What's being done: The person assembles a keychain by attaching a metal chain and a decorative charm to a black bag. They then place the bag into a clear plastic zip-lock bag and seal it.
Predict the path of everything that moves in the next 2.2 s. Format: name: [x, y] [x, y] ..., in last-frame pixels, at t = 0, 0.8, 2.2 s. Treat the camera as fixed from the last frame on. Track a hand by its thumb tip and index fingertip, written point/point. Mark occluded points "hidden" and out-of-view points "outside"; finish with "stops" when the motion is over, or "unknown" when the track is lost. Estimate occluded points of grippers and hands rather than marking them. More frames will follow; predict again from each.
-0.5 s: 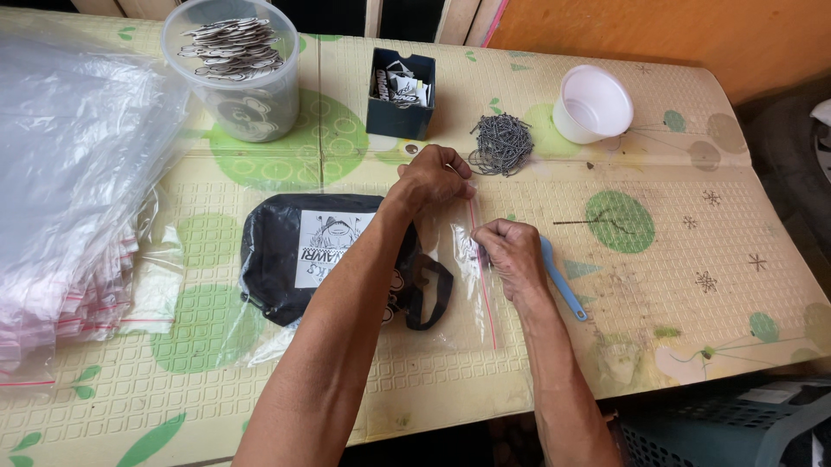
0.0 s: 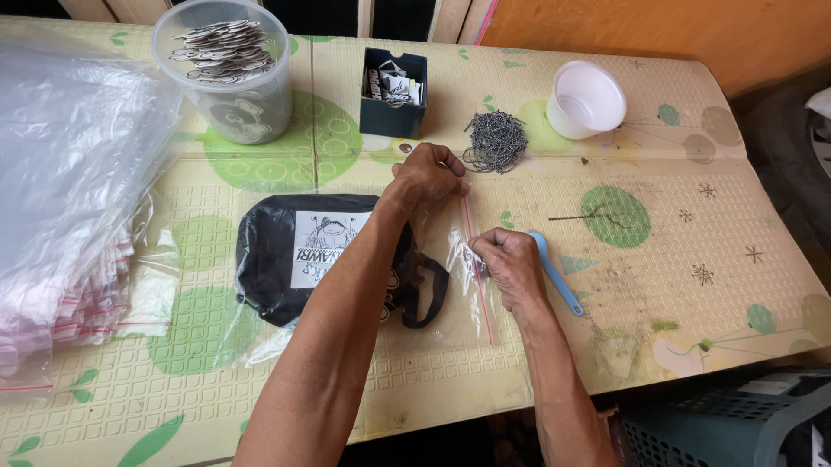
right hand: [471, 241]/[470, 247] [474, 268]/[474, 275] [486, 328]/[484, 340]

